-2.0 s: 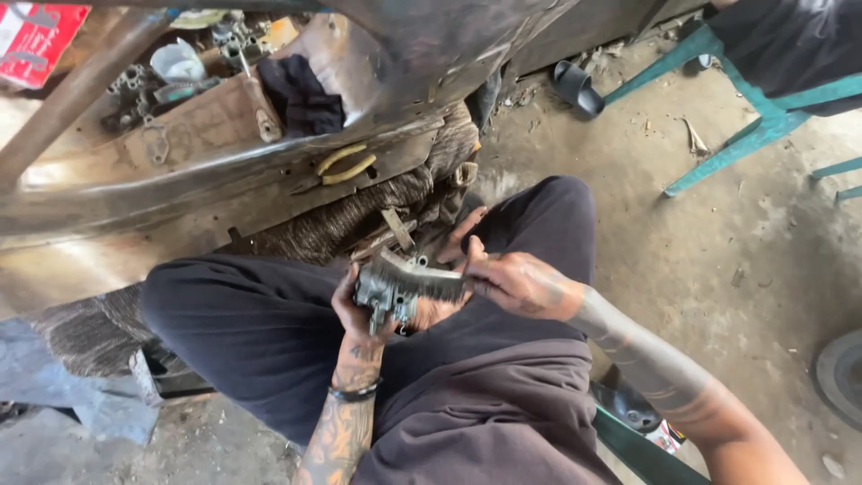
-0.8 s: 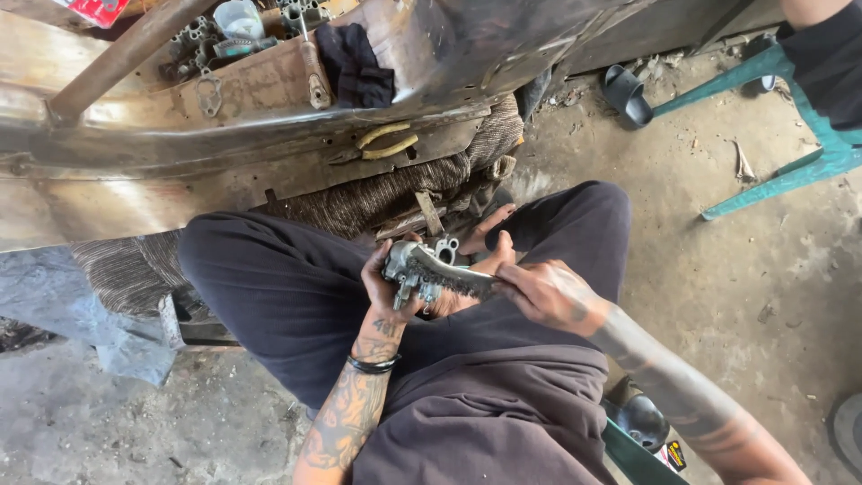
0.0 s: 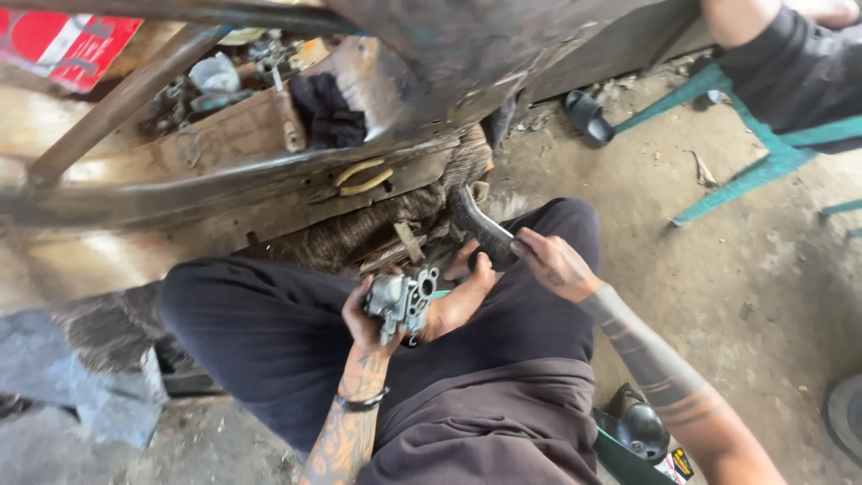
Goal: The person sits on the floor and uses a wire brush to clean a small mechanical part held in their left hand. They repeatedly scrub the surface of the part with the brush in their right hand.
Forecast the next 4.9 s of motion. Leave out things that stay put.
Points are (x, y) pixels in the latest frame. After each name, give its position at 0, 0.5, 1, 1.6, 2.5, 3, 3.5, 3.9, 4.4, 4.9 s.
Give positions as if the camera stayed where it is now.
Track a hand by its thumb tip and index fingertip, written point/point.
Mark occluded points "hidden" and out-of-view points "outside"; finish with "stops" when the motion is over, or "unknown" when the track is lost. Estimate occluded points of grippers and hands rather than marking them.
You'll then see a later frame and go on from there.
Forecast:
silver metal carburetor: (400, 300) (376, 287) (370, 286) (372, 285) (385, 294) (385, 299) stops
wire brush with red handle: (494, 234) (699, 131) outside (687, 203) (437, 298) (484, 238) (443, 292) (472, 245) (435, 301) (456, 251)
left hand: (371, 278)/(394, 267) (347, 272)/(362, 265) (340, 273)/(364, 264) (341, 274)/(365, 262) (354, 278)/(367, 267) (355, 276)/(383, 266) (349, 282)/(378, 271) (352, 281)/(380, 269) (354, 280)/(379, 281) (354, 283)/(383, 273)
right hand: (516, 247)/(522, 251) (683, 169)/(680, 169) outside (719, 220)/(726, 240) (472, 302)/(474, 301) (511, 254)/(512, 252) (481, 298)/(479, 295) (502, 264)/(501, 255) (474, 304)/(472, 299) (492, 271)/(490, 261)

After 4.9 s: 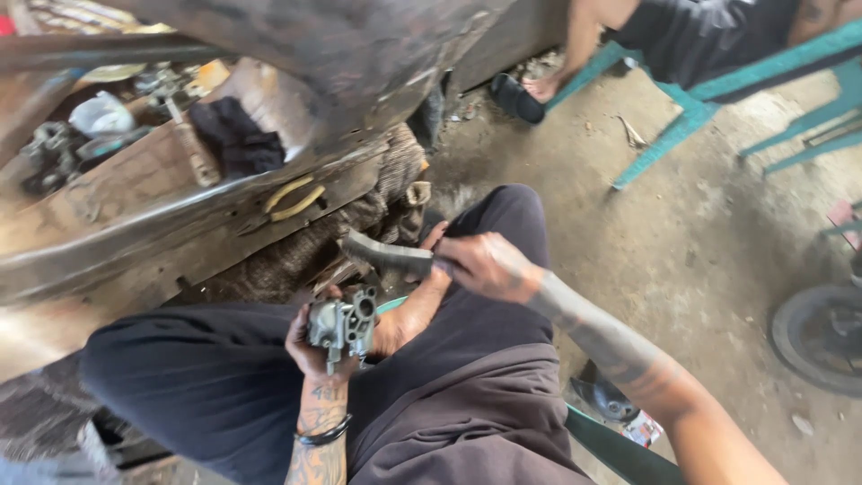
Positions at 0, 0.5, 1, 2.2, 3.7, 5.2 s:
wire brush with red handle: (403, 257) (404, 277) (383, 307) (403, 246) (412, 254) (394, 312)
right hand: (442, 272)/(439, 262) (442, 284)/(444, 279) (424, 304)/(425, 296) (432, 274)/(430, 255) (442, 272)/(441, 270) (435, 311)/(439, 310)

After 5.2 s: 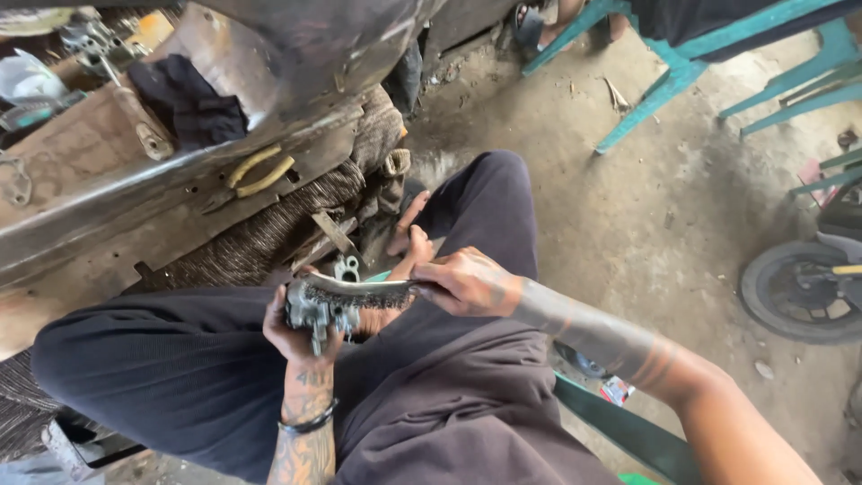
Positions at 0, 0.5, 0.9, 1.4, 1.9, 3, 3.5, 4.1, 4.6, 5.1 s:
silver metal carburetor: (323, 307) (322, 303) (325, 298) (324, 300) (324, 305) (321, 298) (312, 294) (320, 291) stops
wire brush with red handle: (377, 291) (382, 287) (390, 244) (386, 267) (388, 292) (396, 240) (499, 104) (449, 174) (420, 192) (399, 204)
right hand: (420, 288)/(425, 287) (423, 287)/(428, 283) (428, 254)/(434, 248) (425, 274)/(430, 270) (428, 291)/(432, 287) (427, 251)/(430, 246) (540, 129)/(528, 125) (485, 181)/(490, 181) outside/(703, 17) (425, 218)/(427, 214)

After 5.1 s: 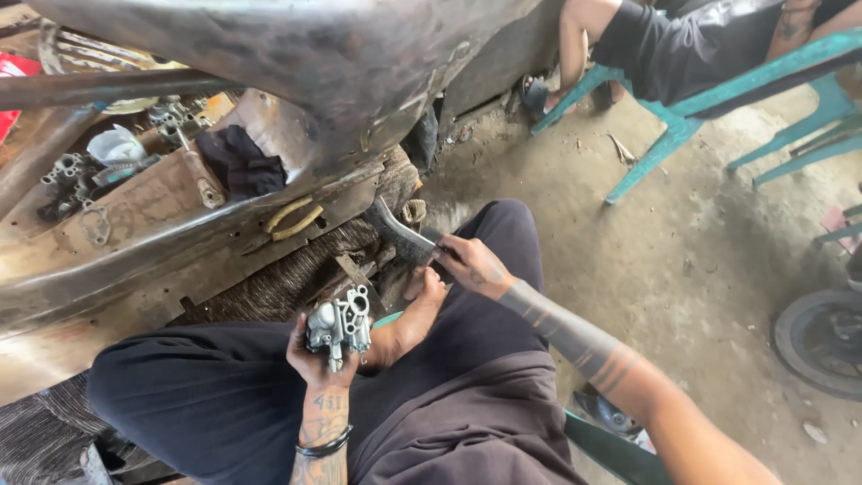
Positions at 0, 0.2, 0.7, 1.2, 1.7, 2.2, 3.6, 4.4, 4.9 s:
wire brush with red handle: (412, 244) (383, 293) (391, 281) (402, 265) (416, 266) (386, 297) (393, 285) (375, 325) (398, 263)
right hand: (435, 256)/(437, 253) (416, 300)/(415, 295) (428, 295)/(423, 289) (436, 280)/(435, 274) (450, 288)/(447, 293) (423, 328)/(413, 285) (425, 305)/(426, 300) (412, 316)/(409, 312) (429, 285)/(428, 281)

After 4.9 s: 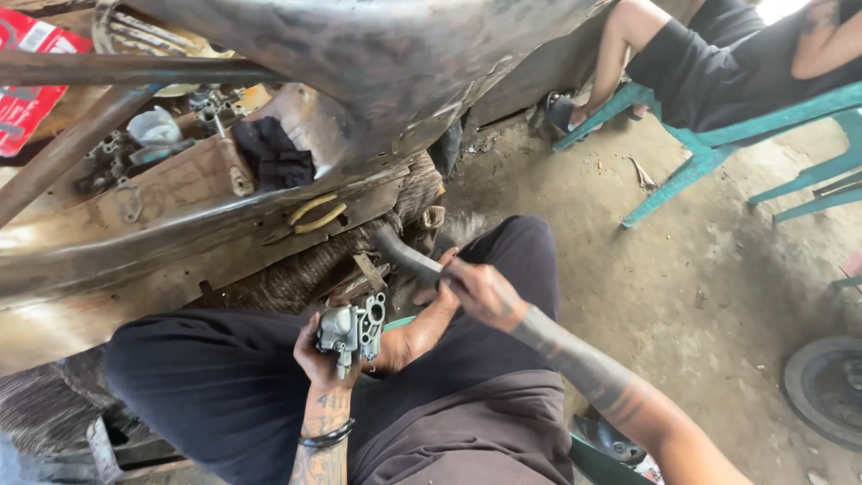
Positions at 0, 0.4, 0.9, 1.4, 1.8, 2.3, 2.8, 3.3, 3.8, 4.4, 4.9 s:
silver metal carburetor: (350, 331) (349, 327) (354, 331) (352, 341) (342, 324) (275, 306) (219, 315) (291, 310) (326, 309) (325, 228) (291, 245)
wire brush with red handle: (416, 264) (397, 318) (413, 287) (410, 285) (400, 297) (398, 292) (382, 329) (431, 238) (651, 126) (346, 251) (343, 259)
left hand: (316, 312)/(336, 300) (315, 311)/(336, 300) (320, 309)/(334, 304) (317, 318)/(335, 310) (308, 308)/(315, 302) (242, 321)/(260, 291) (179, 335)/(198, 303) (252, 320)/(270, 299) (298, 319)/(306, 314) (293, 207)/(305, 210) (279, 220)/(289, 216)
right hand: (445, 289)/(444, 285) (437, 314)/(442, 312) (447, 299)/(443, 293) (442, 300)/(440, 292) (442, 288)/(440, 280) (428, 314)/(426, 324) (411, 342)/(419, 352) (467, 260)/(475, 273) (675, 175)/(652, 185) (389, 224)/(377, 223) (382, 236)/(377, 231)

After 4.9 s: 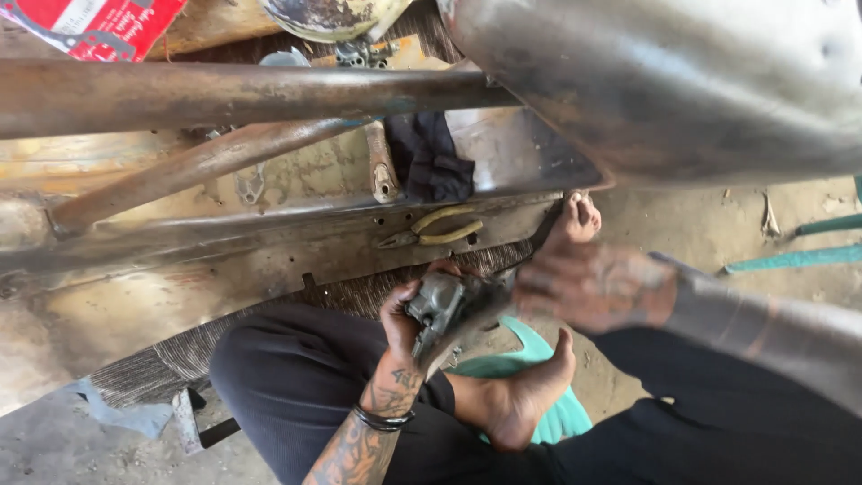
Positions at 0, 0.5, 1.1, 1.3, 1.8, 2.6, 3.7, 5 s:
silver metal carburetor: (442, 307) (454, 292) (487, 351) (479, 359) (444, 379) (436, 356) (434, 367) (400, 365)
wire brush with red handle: (480, 314) (521, 306) (594, 317) (565, 315) (607, 268) (515, 377) (471, 370) (461, 426)
left hand: (433, 270)/(445, 265) (419, 275)/(442, 269) (453, 328)/(489, 314) (446, 341)/(467, 325) (407, 376)/(427, 342) (402, 365)/(413, 339) (396, 362)/(410, 345) (368, 365)/(379, 350)
right hand: (538, 305)/(529, 293) (594, 308)/(577, 296) (624, 358)/(618, 349) (599, 358)/(597, 353) (619, 301)/(612, 295) (539, 432)/(522, 372) (504, 409)/(491, 356) (492, 459)/(466, 414)

